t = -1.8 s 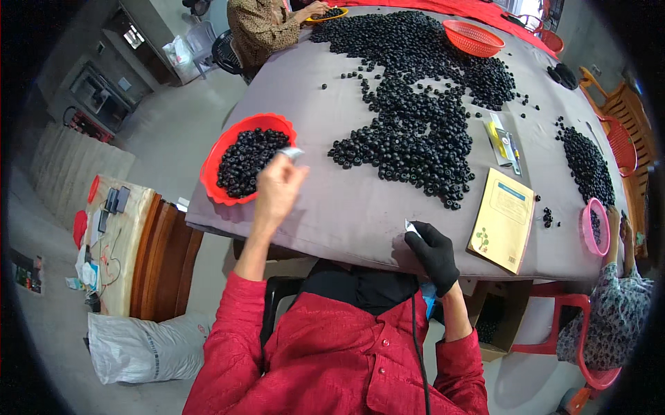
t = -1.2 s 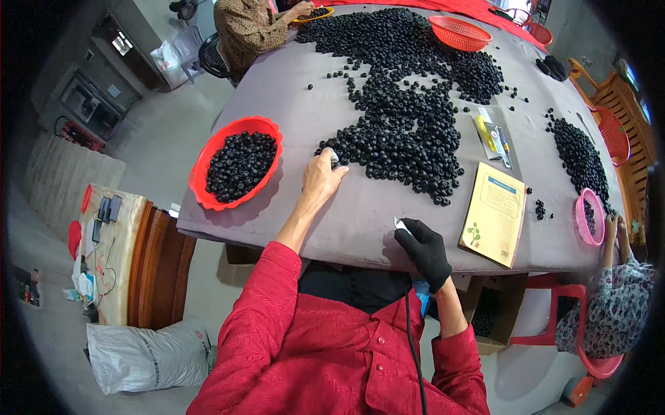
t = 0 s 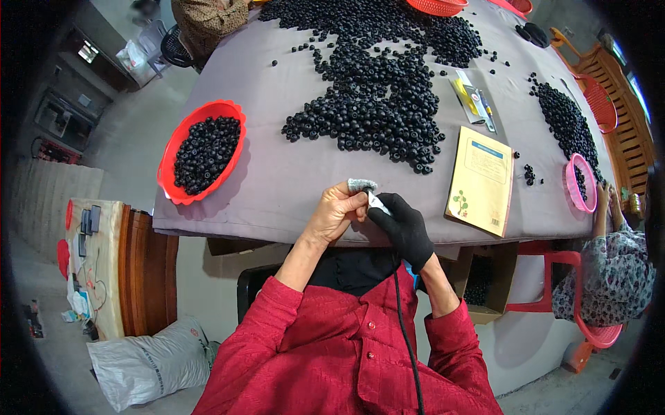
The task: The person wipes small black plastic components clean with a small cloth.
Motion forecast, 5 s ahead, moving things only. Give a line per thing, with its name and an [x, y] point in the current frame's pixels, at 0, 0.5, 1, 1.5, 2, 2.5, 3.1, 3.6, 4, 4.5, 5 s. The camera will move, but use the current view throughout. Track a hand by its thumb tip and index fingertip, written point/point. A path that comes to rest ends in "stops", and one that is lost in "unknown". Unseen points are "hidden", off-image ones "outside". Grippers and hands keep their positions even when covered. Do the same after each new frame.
small black plastic component: [366, 191] [364, 192] [365, 193] [362, 195] [363, 194] [338, 193] hidden hidden hidden hidden hidden
small black plastic component: hidden hidden hidden hidden hidden hidden hidden [341, 146] [367, 183] [366, 188] [365, 190]
left hand: [365, 194]/[370, 187] [364, 193]/[369, 191] [364, 194]/[369, 193] [363, 196]/[369, 196] [363, 196]/[369, 193] [334, 195]/[338, 189] [305, 162]/[304, 149] [348, 152]/[338, 144] [368, 187]/[369, 177] [365, 190]/[371, 183] [366, 192]/[372, 187]

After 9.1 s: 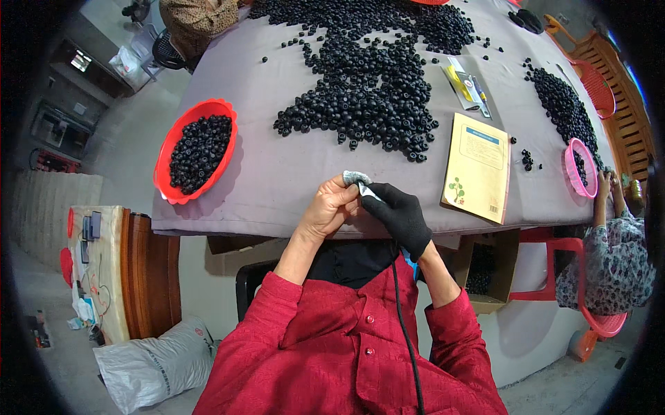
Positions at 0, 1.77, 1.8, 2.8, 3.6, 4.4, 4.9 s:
small white cloth-wrapped tool: [366, 191] [372, 188] [373, 188] [377, 184] [371, 189] stops
small black plastic component: [353, 144] [353, 144] [353, 144] [362, 175] [359, 177] stops
left hand: [356, 184]/[364, 181] [233, 152]/[228, 144] [254, 154]/[249, 144] [355, 170]/[360, 180] [354, 177]/[360, 173] [357, 180]/[364, 176] [357, 181]/[363, 180]

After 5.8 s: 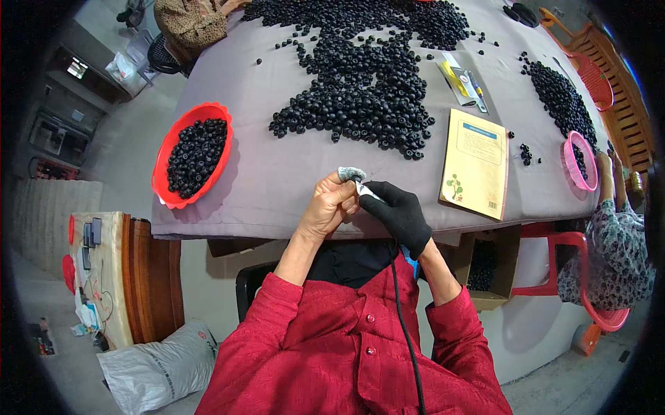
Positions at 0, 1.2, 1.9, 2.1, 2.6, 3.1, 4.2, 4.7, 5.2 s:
small white cloth-wrapped tool: [365, 191] [374, 184] [376, 185] [376, 182] [377, 187] [367, 192] stops
small black plastic component: [336, 137] [336, 137] [342, 142] [362, 176] [362, 177] [354, 179] stops
left hand: [353, 180]/[360, 177] [233, 152]/[227, 148] [346, 147]/[341, 144] [359, 174]/[362, 176] [358, 178]/[362, 176] [352, 179]/[358, 175] stops

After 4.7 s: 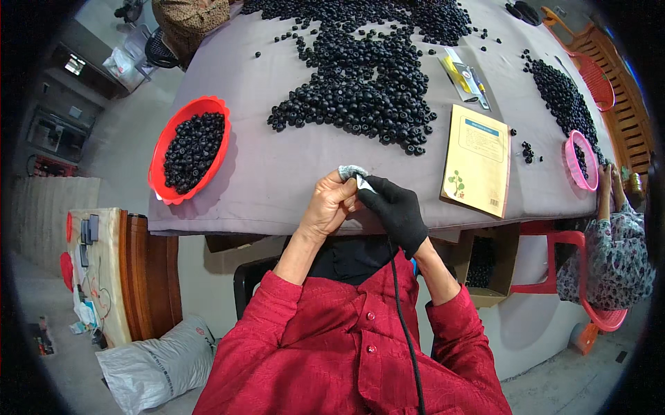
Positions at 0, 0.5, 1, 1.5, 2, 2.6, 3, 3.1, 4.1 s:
small white cloth-wrapped tool: [364, 185] [363, 187] [364, 185] [374, 181] [375, 180] [372, 181] [371, 181] [371, 182] [376, 177]
small black plastic component: [355, 176] [356, 176] [356, 176] [340, 180] hidden hidden hidden hidden hidden
small black plastic component: hidden hidden hidden hidden hidden [358, 131] [348, 148] [347, 157] [367, 174]
left hand: [355, 178]/[361, 176] [352, 176]/[360, 173] [352, 178]/[360, 174] [332, 182]/[337, 177] [201, 151]/[192, 139] [364, 136]/[357, 125] [349, 150]/[343, 145] [345, 159]/[341, 154] [364, 174]/[368, 173]

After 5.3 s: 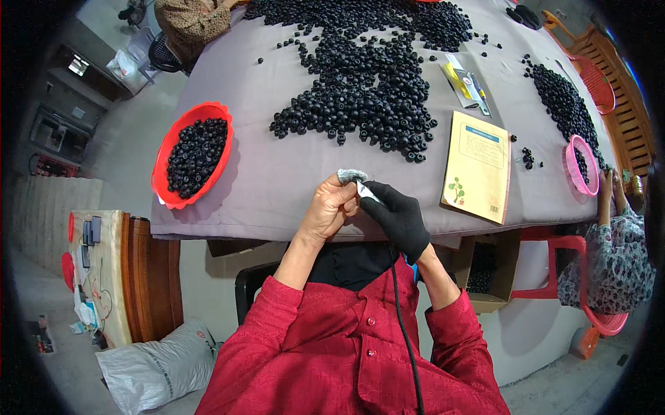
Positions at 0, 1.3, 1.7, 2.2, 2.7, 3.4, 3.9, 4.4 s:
small black plastic component: hidden hidden hidden hidden hidden hidden [344, 135] [343, 149]
left hand: [353, 183]/[360, 178] [356, 187]/[361, 185] [357, 188]/[362, 186] [355, 187]/[361, 182] [346, 191]/[352, 187] [289, 152]/[284, 145] [346, 139]/[337, 132] [342, 154]/[337, 150]

